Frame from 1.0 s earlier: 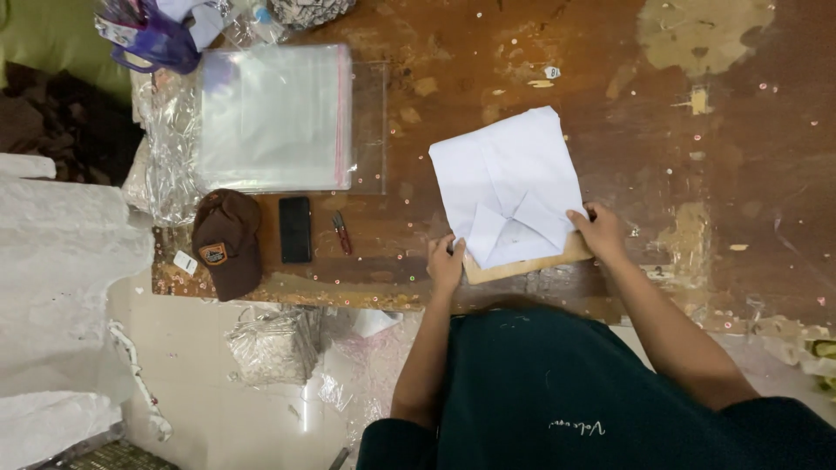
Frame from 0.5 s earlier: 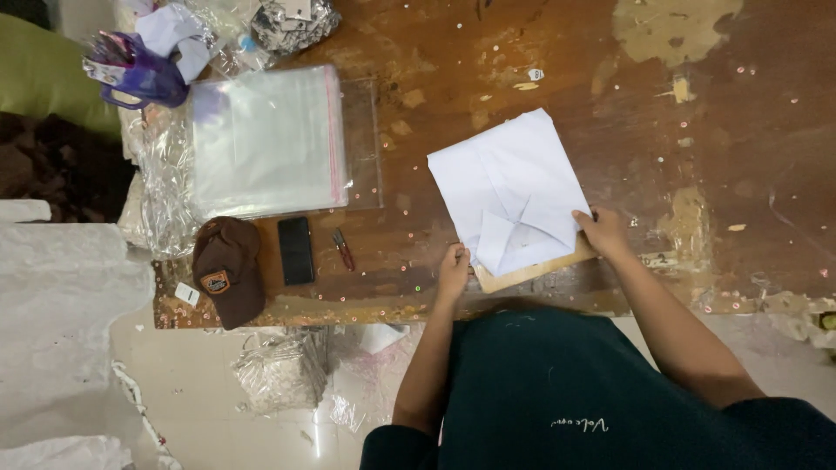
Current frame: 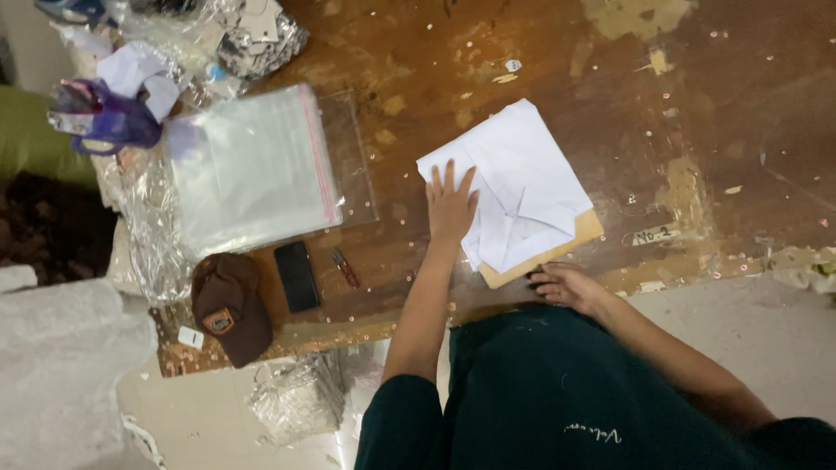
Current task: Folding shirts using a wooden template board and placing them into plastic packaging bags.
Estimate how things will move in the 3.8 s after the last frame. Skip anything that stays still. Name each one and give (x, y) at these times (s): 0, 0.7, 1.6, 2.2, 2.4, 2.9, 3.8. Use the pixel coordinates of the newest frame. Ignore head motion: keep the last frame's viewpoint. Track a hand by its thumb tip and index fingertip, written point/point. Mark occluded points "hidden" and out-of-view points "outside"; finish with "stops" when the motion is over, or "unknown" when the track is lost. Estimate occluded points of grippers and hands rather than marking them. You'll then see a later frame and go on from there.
white folded shirt: (504, 185) (516, 183) (503, 196) (521, 216) (515, 227) (514, 231) (613, 237)
wooden template board: (522, 217) (662, 288) (699, 128) stops
clear plastic bag: (290, 174) (290, 174) (290, 174) (290, 174) (290, 174) (293, 176) (446, 228)
left hand: (476, 193)/(475, 170) (504, 182)/(501, 154) (505, 239)/(459, 237) (530, 253)/(514, 224) (544, 276)/(545, 259) (372, 211)/(360, 209) (529, 268)/(520, 246)
right hand: (545, 265)/(539, 268) (736, 325)/(737, 328) (536, 175)/(550, 166) (522, 232)/(517, 220) (512, 236)/(521, 231) (516, 233)/(524, 228) (614, 252)/(621, 246)

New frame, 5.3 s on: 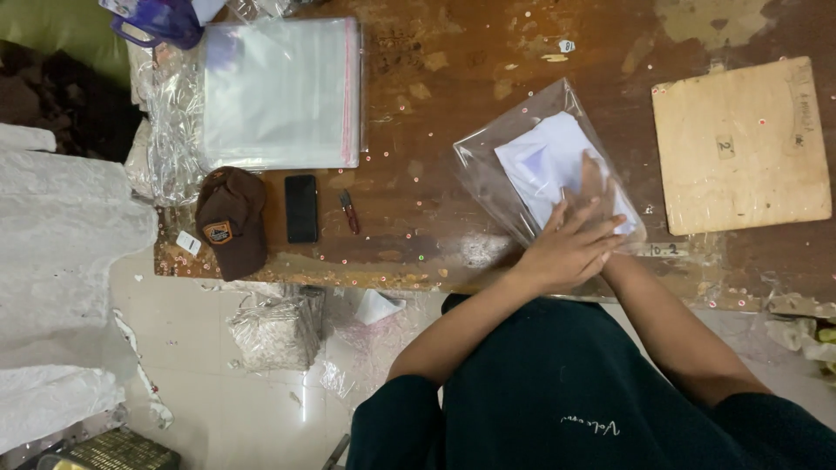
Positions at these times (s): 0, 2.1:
white folded shirt: (562, 176) (565, 132)
clear plastic bag: (549, 170) (571, 144)
left hand: (610, 257)/(624, 241) (607, 191)/(598, 153)
right hand: (553, 255)/(554, 239) (570, 236)/(535, 228)

